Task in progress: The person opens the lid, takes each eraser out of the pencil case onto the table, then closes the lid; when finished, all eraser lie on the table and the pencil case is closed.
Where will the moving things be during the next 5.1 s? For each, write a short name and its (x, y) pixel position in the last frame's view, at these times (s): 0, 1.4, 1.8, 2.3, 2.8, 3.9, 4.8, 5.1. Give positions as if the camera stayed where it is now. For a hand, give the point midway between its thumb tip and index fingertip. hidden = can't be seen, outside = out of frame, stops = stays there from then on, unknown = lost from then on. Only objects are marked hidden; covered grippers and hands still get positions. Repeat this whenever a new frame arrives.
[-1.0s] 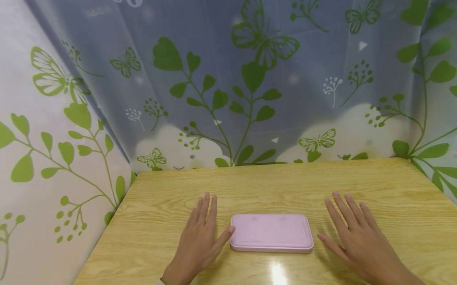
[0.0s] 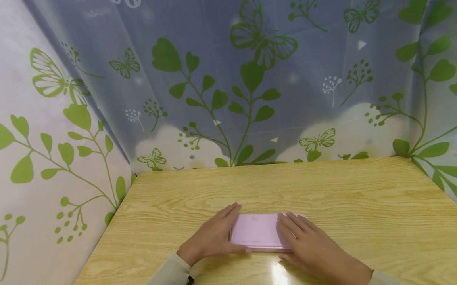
right hand: (276, 235) (265, 235) (265, 234) (265, 234) (266, 235) (267, 235) (272, 210) (283, 198)

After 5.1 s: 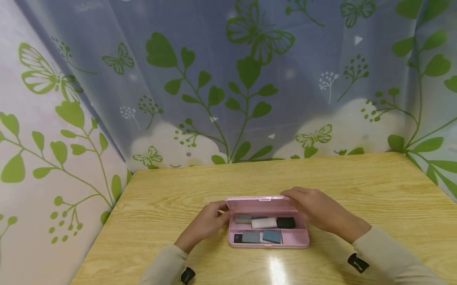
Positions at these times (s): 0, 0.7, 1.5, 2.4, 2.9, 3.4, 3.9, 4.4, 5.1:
black eraser: (286, 222) (286, 222) (286, 222) (286, 222) (286, 222) (297, 211) (316, 203) (334, 200) (338, 201)
right hand: (281, 195) (295, 182) (296, 205) (285, 218) (287, 216) (297, 208) (314, 201) (331, 198) (335, 199)

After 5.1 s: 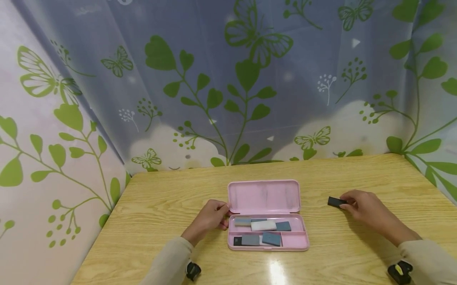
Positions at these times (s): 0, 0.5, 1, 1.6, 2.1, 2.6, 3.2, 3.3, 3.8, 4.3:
long white eraser: (264, 226) (264, 226) (264, 226) (264, 226) (264, 226) (264, 225) (280, 220) (285, 218) (302, 212) (314, 208)
right hand: (335, 201) (330, 200) (310, 209) (284, 218) (272, 220) (272, 221) (287, 216) (291, 216) (309, 212) (320, 209)

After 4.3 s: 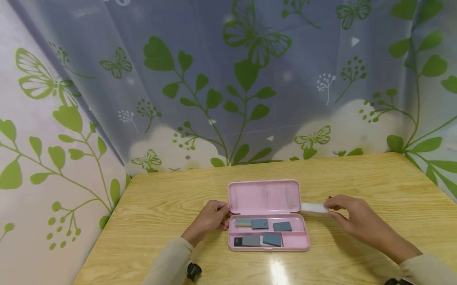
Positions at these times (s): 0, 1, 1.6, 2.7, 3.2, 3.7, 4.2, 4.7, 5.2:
long white eraser: (315, 208) (326, 210) stops
blue eraser: (283, 226) (283, 226) (283, 226) (283, 226) (283, 227) (282, 226) (290, 218) (307, 212) (331, 208)
right hand: (320, 208) (331, 209) (320, 210) (286, 219) (284, 221) (284, 220) (292, 213) (310, 208) (333, 205)

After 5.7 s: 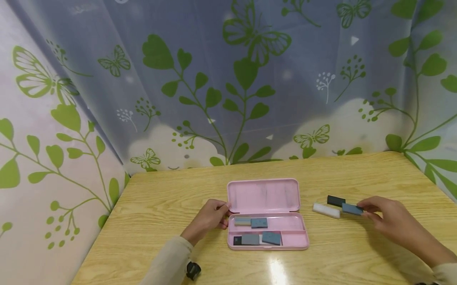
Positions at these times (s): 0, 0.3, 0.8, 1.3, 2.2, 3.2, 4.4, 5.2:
blue eraser: (352, 209) (357, 212) (358, 214) stops
blue eraser: (271, 237) (271, 237) (271, 237) (271, 237) (271, 237) (271, 237) (271, 236) (285, 227)
right hand: (353, 208) (357, 211) (359, 212) (353, 211) (305, 219) (275, 232) (274, 233) (286, 224)

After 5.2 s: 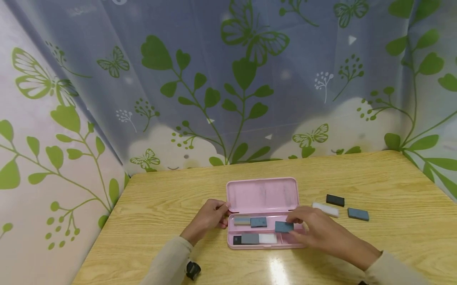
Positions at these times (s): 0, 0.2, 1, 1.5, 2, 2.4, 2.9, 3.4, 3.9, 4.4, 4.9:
blue eraser: (284, 226) (293, 224) (325, 220) (331, 221) stops
right hand: (285, 223) (293, 220) (324, 218) (330, 221) (330, 220) (321, 219) (293, 217) (270, 216) (262, 217) stops

